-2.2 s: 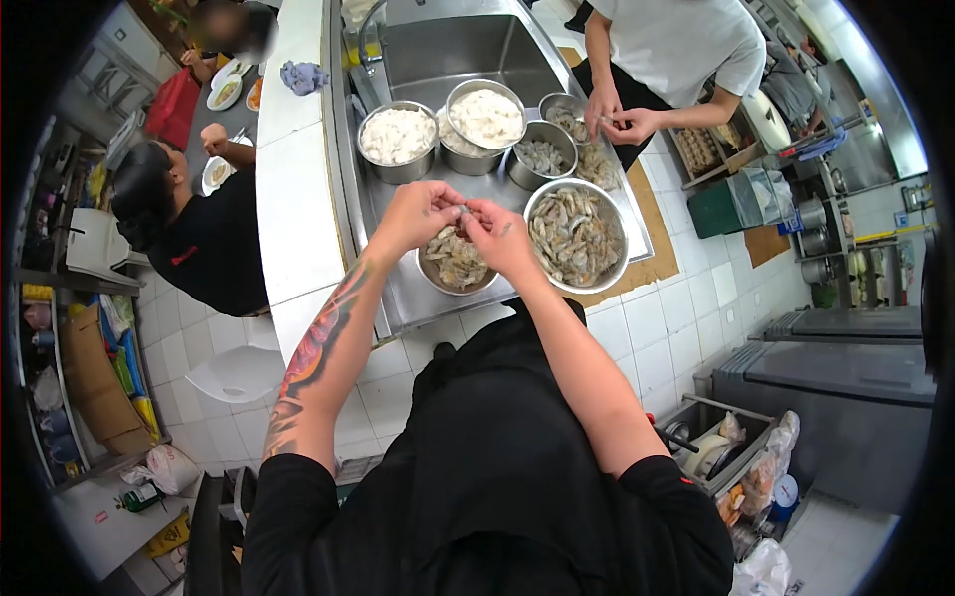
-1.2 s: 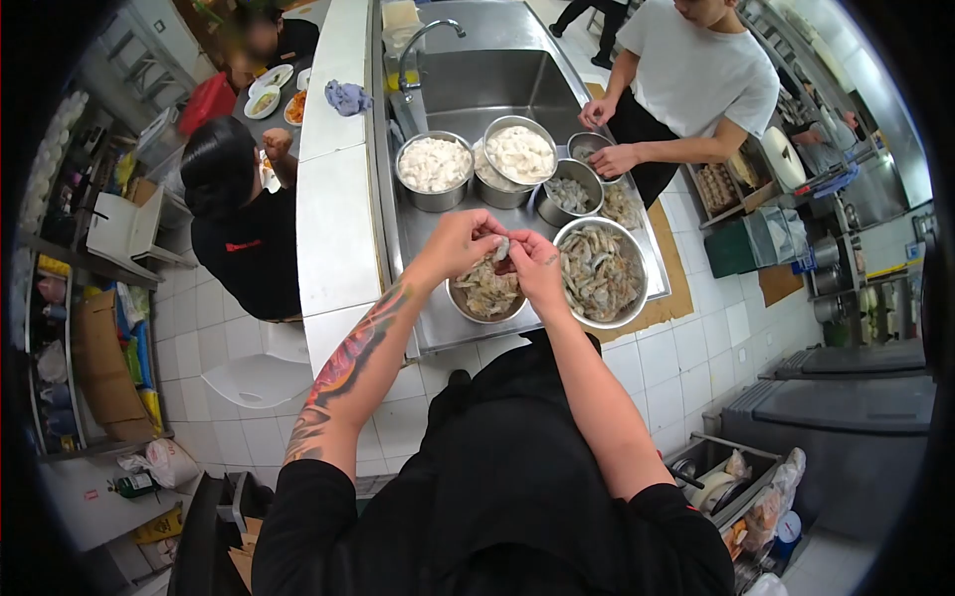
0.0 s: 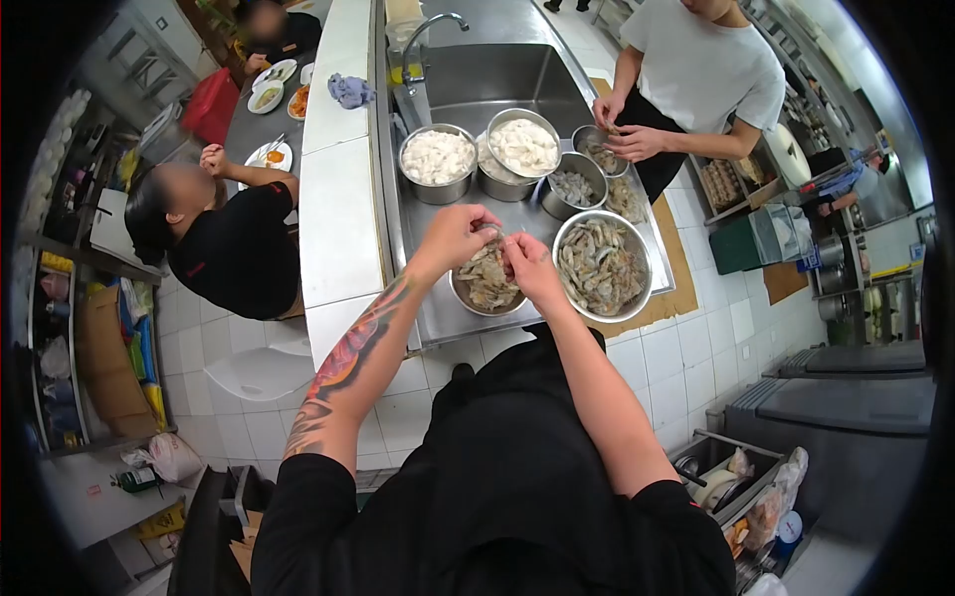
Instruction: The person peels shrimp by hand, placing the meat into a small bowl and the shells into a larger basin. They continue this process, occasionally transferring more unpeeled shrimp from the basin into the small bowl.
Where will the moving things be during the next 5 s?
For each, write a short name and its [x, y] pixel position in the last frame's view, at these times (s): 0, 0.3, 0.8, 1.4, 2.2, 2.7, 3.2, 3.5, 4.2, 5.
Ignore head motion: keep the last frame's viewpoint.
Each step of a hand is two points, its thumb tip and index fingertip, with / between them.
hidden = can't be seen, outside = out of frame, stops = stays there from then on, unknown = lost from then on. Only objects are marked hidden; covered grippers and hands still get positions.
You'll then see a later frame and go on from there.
raw grey shrimp: hidden hidden hidden hidden hidden hidden [604, 239] [517, 234] [500, 235] [500, 231]
left hand: [490, 228]/[492, 219] [490, 225]/[496, 214] [493, 232]/[491, 224] [499, 229]/[506, 218] [495, 236]/[500, 226] [497, 239]/[500, 231] [502, 241]/[505, 233] [507, 237]/[508, 224] [496, 239]/[508, 224] [494, 222]/[501, 211]
right hand: [505, 234]/[500, 247] [516, 235]/[514, 244] [503, 237]/[495, 228] [515, 234]/[502, 234] [612, 200]/[616, 197] [582, 238]/[593, 240] [605, 227]/[604, 241] [532, 235]/[527, 239] [502, 238]/[502, 225] [509, 229]/[504, 234]

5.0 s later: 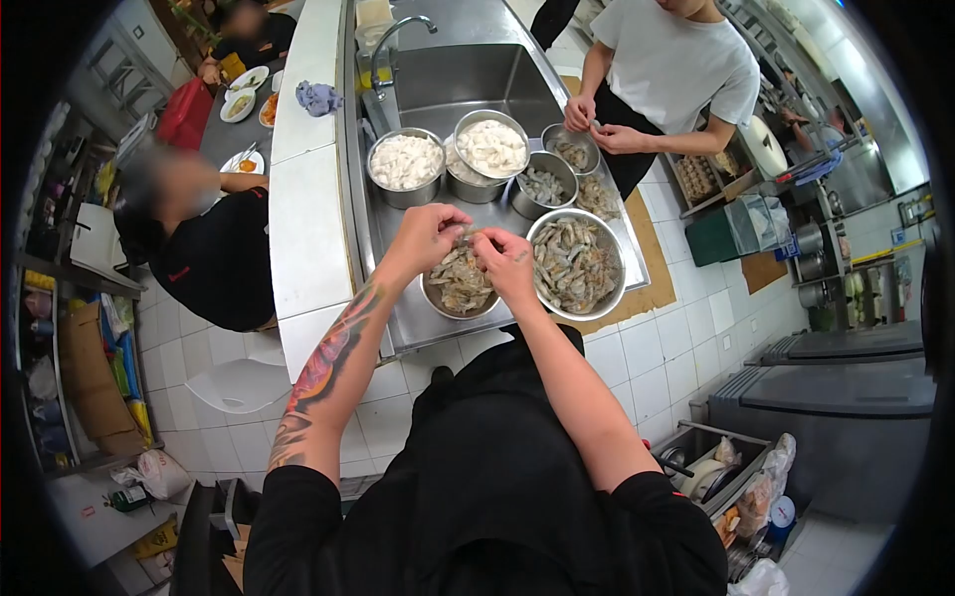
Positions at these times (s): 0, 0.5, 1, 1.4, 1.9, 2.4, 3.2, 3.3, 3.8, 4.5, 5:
left hand: [461, 226]/[467, 214] [458, 239]/[460, 228] [465, 242]/[467, 238] [465, 238]/[472, 232] [465, 239]/[466, 229] stops

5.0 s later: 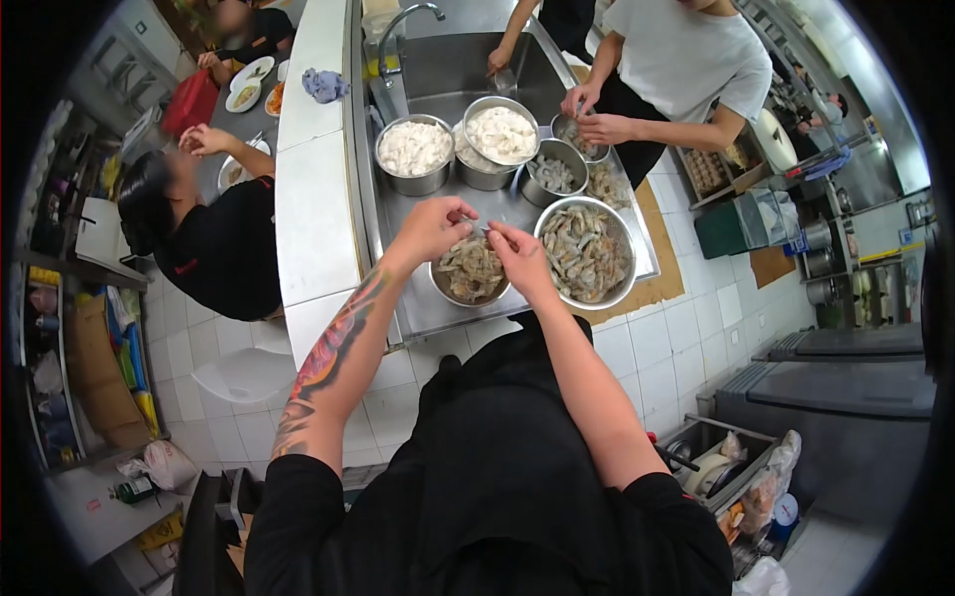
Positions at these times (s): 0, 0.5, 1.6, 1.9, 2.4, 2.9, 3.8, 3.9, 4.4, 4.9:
raw grey shrimp: [483, 229] [581, 180] hidden hidden hidden hidden hidden hidden hidden hidden
raw grey shrimp: hidden hidden hidden [565, 229] [577, 215] [582, 217] [470, 223] stops
left hand: [464, 223]/[469, 214] [482, 211]/[480, 195] [483, 231]/[480, 217] [481, 230]/[479, 217] [485, 231]/[484, 217] [543, 203]/[544, 197] [465, 217]/[472, 208] [465, 216]/[472, 206] [459, 209]/[465, 199] [467, 220]/[461, 215]
right hand: [491, 231]/[488, 224] [581, 171]/[582, 168] [564, 240]/[564, 232] [572, 223]/[573, 218] [584, 207]/[582, 204] [593, 205]/[587, 200] [473, 228]/[474, 229] [473, 228]/[473, 231] [482, 223]/[479, 221] [470, 225]/[470, 214]

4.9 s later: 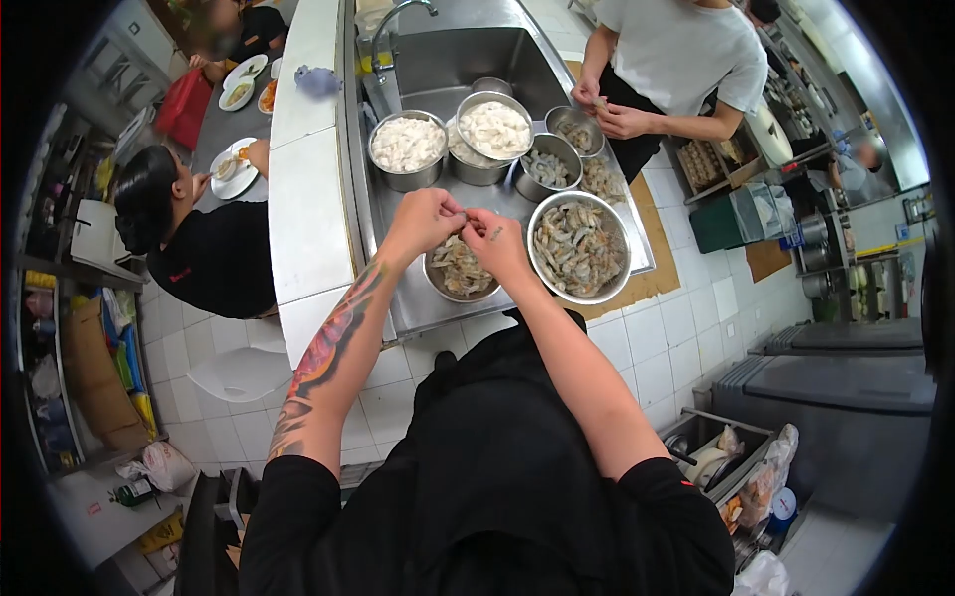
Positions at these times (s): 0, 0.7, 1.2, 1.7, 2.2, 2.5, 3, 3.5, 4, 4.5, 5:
raw grey shrimp: [463, 216] [471, 212] [473, 219] [477, 218] [475, 210] [464, 206] [464, 219] [476, 223] [485, 227] [446, 192] [482, 230]
left hand: [460, 215]/[455, 210] [468, 211]/[467, 205] [467, 209]/[470, 202] [470, 214]/[470, 208] [476, 214]/[478, 203] [452, 207]/[456, 194] [455, 217]/[464, 207] [469, 223]/[475, 214] [476, 226]/[481, 218] [447, 188]/[454, 183] [478, 221]/[477, 208]
right hand: [464, 220]/[463, 209] [472, 215]/[474, 203] [484, 210]/[474, 208] [481, 214]/[474, 211] [483, 207]/[482, 204] [501, 214]/[495, 212] [475, 219]/[466, 228] [489, 224]/[487, 234] [501, 232]/[500, 238] [522, 219]/[514, 228] [488, 225]/[477, 222]

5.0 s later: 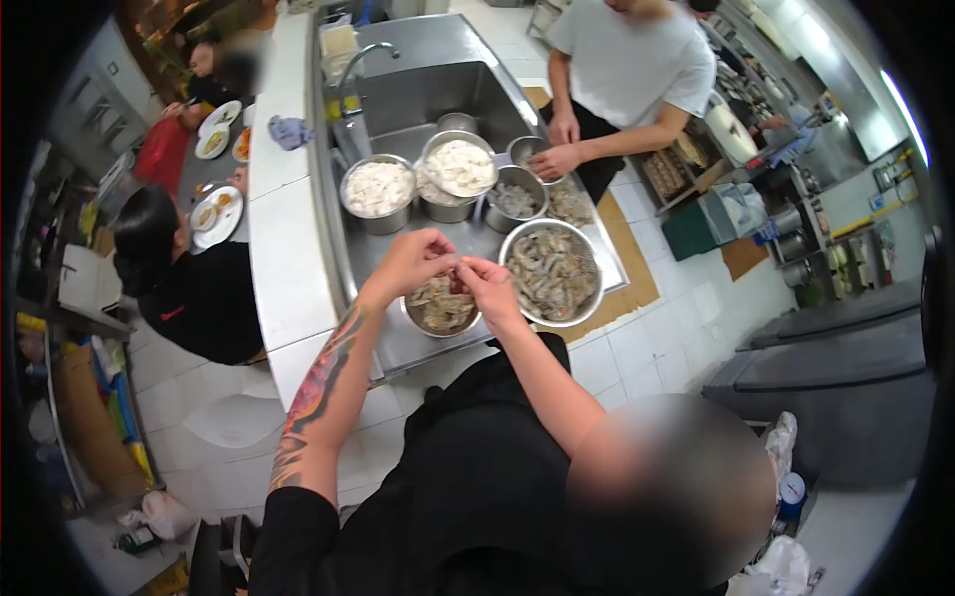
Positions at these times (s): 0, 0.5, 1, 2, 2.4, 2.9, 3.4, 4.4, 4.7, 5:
raw grey shrimp: [454, 267] [799, 196] hidden hidden hidden hidden hidden hidden hidden hidden
raw grey shrimp: hidden hidden hidden [531, 253] [451, 271] [449, 268] [448, 273] [448, 268] [438, 264] [433, 264]
left hand: [449, 258]/[448, 246] [447, 261]/[444, 246] [445, 270]/[443, 256] [451, 277]/[452, 262] [449, 281]/[453, 262] [440, 271]/[439, 263] [447, 268]/[448, 262] [446, 268]/[450, 256] [435, 261]/[438, 254] [423, 258]/[428, 246]
right hand: [459, 261]/[449, 259] [798, 205]/[799, 192] [513, 266]/[512, 262] [530, 249]/[532, 243] [457, 262]/[455, 257] [454, 267]/[446, 263] [447, 274]/[443, 260] [447, 266]/[447, 272] [444, 265]/[445, 270] [446, 270]/[451, 259]

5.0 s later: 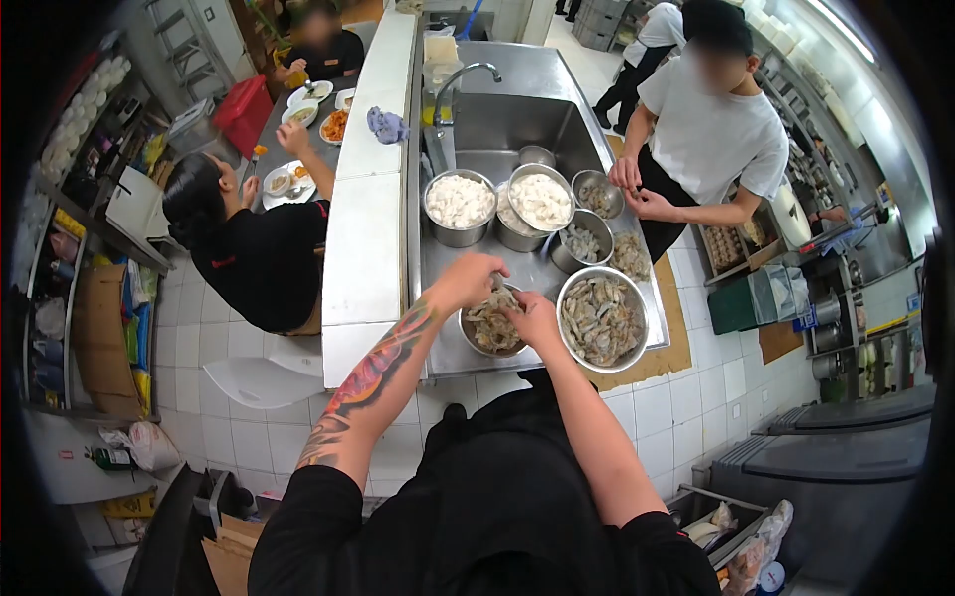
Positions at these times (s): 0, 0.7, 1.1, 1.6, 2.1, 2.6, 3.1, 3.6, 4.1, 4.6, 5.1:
raw grey shrimp: [500, 286] [512, 289] [517, 294] [515, 290] [522, 289] [522, 293] [521, 288] [516, 292] [510, 289] [506, 286] [522, 283]
left hand: [492, 278]/[500, 268] [509, 286]/[503, 279] [515, 289]/[514, 286] [513, 286]/[511, 281] [519, 279]/[521, 275] [516, 288]/[517, 281] [521, 287]/[523, 278] [501, 286]/[505, 278] [511, 289]/[514, 280] [507, 285]/[506, 279] [515, 280]/[521, 269]
right hand: [510, 295]/[516, 285] [513, 291]/[512, 281] [523, 290]/[513, 284] [517, 293]/[516, 284] [532, 281]/[522, 279] [528, 285]/[522, 278] [530, 283]/[529, 281] [533, 290]/[527, 284] [523, 292]/[517, 303] [520, 294]/[514, 291] [532, 281]/[527, 282]

